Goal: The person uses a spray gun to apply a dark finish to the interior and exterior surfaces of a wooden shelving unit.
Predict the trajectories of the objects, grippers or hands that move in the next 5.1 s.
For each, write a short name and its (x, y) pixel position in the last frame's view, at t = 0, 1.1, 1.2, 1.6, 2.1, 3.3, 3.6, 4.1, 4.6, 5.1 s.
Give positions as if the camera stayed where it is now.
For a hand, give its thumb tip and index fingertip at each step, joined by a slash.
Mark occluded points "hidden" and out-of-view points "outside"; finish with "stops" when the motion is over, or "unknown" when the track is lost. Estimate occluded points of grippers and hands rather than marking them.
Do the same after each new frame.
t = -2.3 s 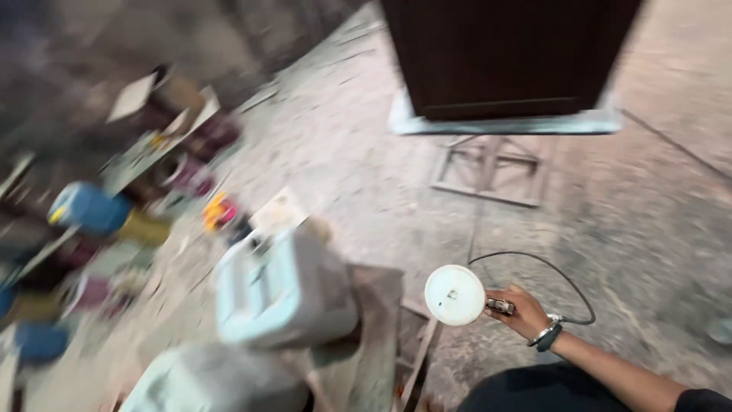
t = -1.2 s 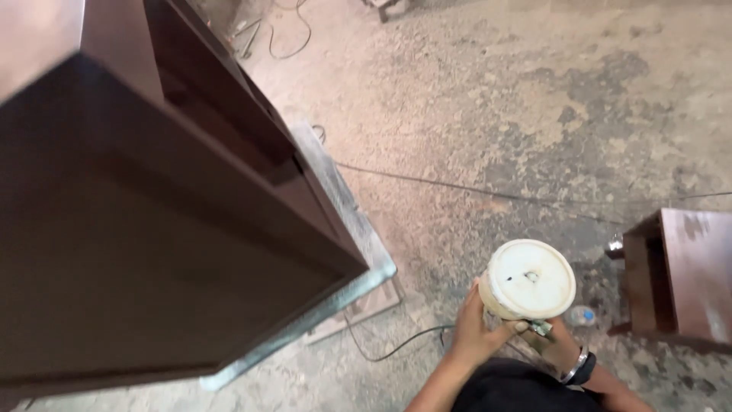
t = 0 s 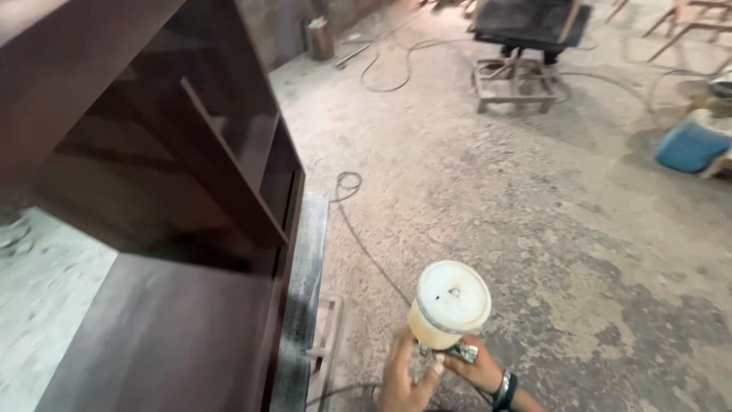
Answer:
spray gun with white cup: (448, 317) (435, 196) (466, 164) (519, 91) (526, 97) (530, 82) (527, 83) (525, 84) (566, 120) (593, 155)
black air hose: (343, 390) (375, 275) (383, 263) (496, 195) (489, 198) (483, 189) (486, 191) (486, 195) (523, 222) (547, 239)
left hand: (437, 369)/(424, 334) (467, 243)/(463, 224) (483, 221)/(480, 210) (490, 165)/(484, 166) (487, 170)/(480, 171) (491, 105)/(484, 101) (490, 106)/(484, 103) (488, 118)/(478, 106) (523, 193)/(518, 187) (546, 223)/(545, 221)
right hand: (443, 361)/(442, 345) (439, 229)/(435, 219) (459, 201)/(457, 194) (487, 120)/(490, 112) (491, 123)/(494, 117) (494, 116)/(496, 111) (494, 115)/(495, 112) (498, 113)/(497, 109) (528, 151)/(529, 148) (553, 175)/(551, 173)

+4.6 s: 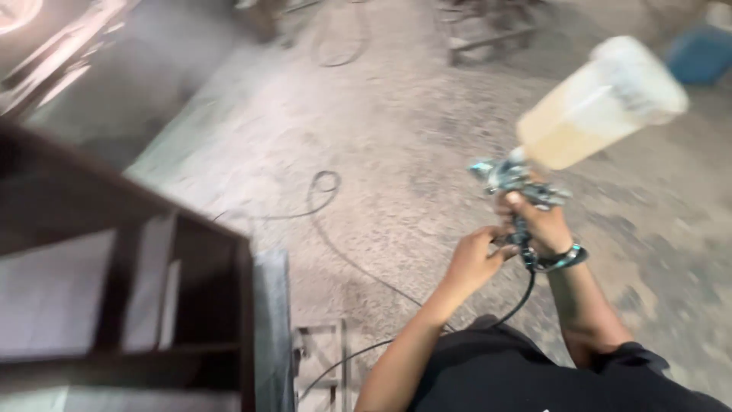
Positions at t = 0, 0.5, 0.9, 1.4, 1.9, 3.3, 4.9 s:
spray gun with white cup: (557, 140) (602, 182) (583, 161) (453, 132) (329, 260) outside hidden
black air hose: (520, 303) (557, 328) (526, 301) (440, 282) (396, 348) outside outside
left hand: (514, 249)/(507, 236) (552, 284)/(550, 275) (526, 255)/(524, 246) (414, 249)/(406, 233) (330, 311)/(317, 305) outside outside
right hand: (510, 198)/(512, 187) (550, 228)/(548, 218) (523, 208)/(520, 202) (425, 166)/(434, 146) (343, 298)/(343, 292) outside unknown

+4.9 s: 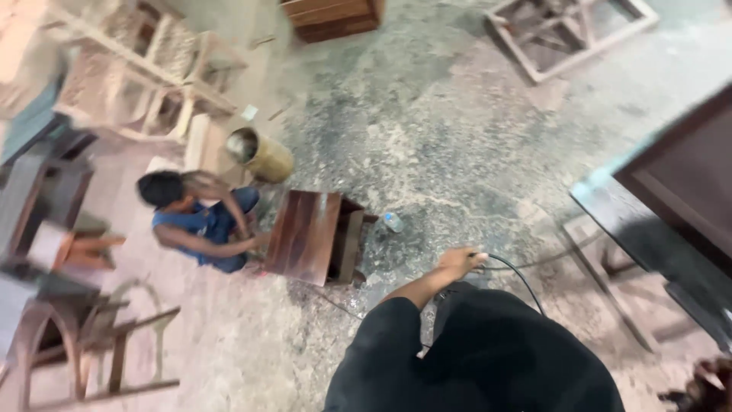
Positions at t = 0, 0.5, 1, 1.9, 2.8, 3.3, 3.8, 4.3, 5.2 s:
black air hose: (517, 272) (508, 269) (515, 281) (513, 280) (540, 297) (517, 318) (574, 388) (602, 344) (633, 384)
left hand: (487, 257)/(480, 255) (459, 250)/(451, 254) (454, 253)/(444, 258) (458, 251)/(451, 261) (518, 225)/(506, 226) (508, 270)/(506, 268) (502, 275)/(511, 268) (696, 213)/(708, 190) outside

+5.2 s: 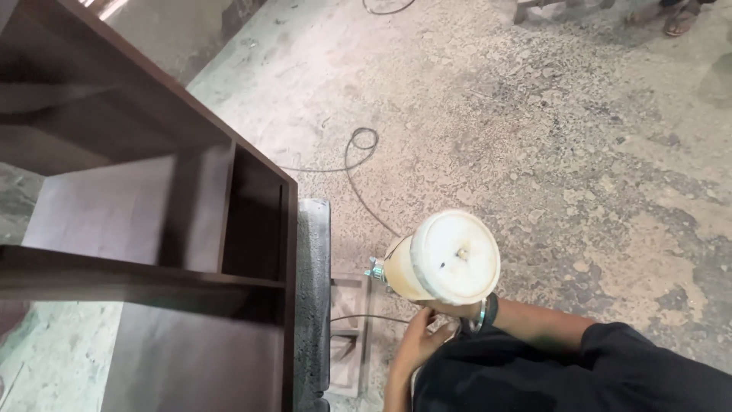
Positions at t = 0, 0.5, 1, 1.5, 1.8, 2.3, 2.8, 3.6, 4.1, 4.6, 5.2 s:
spray gun with white cup: (435, 262) (436, 252) (422, 260) (384, 286) (376, 300) (386, 257) (391, 271) (393, 276) (381, 305) (378, 317) (329, 395)
black air hose: (377, 317) (397, 317) (402, 317) (443, 341) (455, 337) (439, 314) hidden hidden hidden hidden hidden
dark wooden shelving unit: (149, 240) (149, 240) (149, 240) (149, 240) (149, 240) (149, 240) (149, 240) (171, 222) (169, 226) (203, 356) outside
grey metal turntable stand: (315, 303) (315, 303) (315, 303) (315, 303) (315, 303) (315, 303) (315, 303) (344, 301) (355, 251) (384, 349) (366, 351)
left hand: (450, 326)/(440, 303) (283, 353)/(291, 342) outside (443, 339)/(432, 321) (456, 354)/(451, 359) (356, 410)/(351, 403) outside outside/(359, 399) (362, 411)/(375, 399) outside outside
right hand: (425, 300)/(418, 296) (426, 295)/(419, 282) (421, 305)/(412, 292) (407, 325)/(391, 311) (415, 330)/(390, 318) (414, 299)/(398, 285) (413, 317)/(398, 302) (416, 326)/(407, 304) (415, 342)/(399, 308) (391, 372)/(379, 358) outside

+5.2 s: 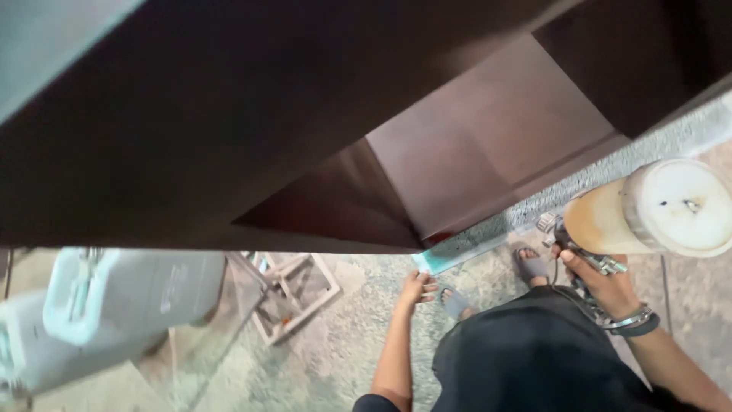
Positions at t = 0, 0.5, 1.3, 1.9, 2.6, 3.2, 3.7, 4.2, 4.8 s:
spray gun with white cup: (623, 223) (674, 311) outside outside outside (676, 373) (650, 358) stops
black air hose: hidden hidden (634, 406) (615, 410) (625, 410) (609, 301) (596, 303) (589, 306) (585, 306)
dark wooden shelving unit: (366, 120) (398, 109) (611, 199) stops
grey metal turntable stand: (532, 214) (571, 207) (645, 333) stops
left hand: (425, 272)/(426, 271) (411, 261)/(409, 256) (616, 353)/(620, 332) (647, 360)/(654, 343) (624, 375)/(624, 340) outside/(598, 396) outside/(602, 389) (582, 411)/(592, 391) outside/(578, 395)
right hand: (565, 256)/(564, 243) (603, 313)/(607, 299) (689, 346)/(687, 320) (646, 351)/(657, 320) (667, 353)/(677, 327) (602, 382)/(605, 367) (581, 373)/(586, 354) stops

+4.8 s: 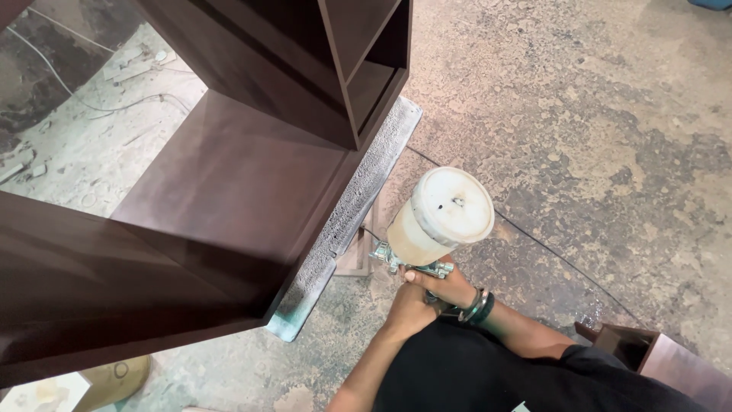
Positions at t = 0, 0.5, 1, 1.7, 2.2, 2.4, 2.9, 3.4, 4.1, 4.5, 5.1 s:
spray gun with white cup: (432, 228) (431, 227) (433, 226) (433, 226) (429, 225) (427, 224) (425, 223) (426, 221) (411, 211) (411, 202) (411, 198)
black air hose: (372, 233) (369, 233) (368, 232) (366, 233) (368, 233) (368, 233) (366, 233) (368, 232) (368, 226) (464, 312) (471, 288)
left hand: (444, 302)/(437, 293) (442, 304)/(436, 292) (444, 306)/(436, 291) (443, 306)/(435, 289) (441, 305)/(435, 289) (445, 304)/(437, 290) (447, 304)/(440, 286) (448, 304)/(439, 288) (452, 290)/(445, 278) (456, 287)/(449, 275) (470, 268)/(459, 246)
right hand: (409, 277)/(405, 262) (409, 278)/(404, 264) (410, 276)/(406, 263) (410, 277)/(406, 261) (408, 277)/(404, 263) (408, 278)/(405, 264) (407, 278)/(403, 262) (409, 277)/(404, 265) (405, 269)/(402, 252) (405, 263)/(402, 246) (419, 256)/(411, 241)

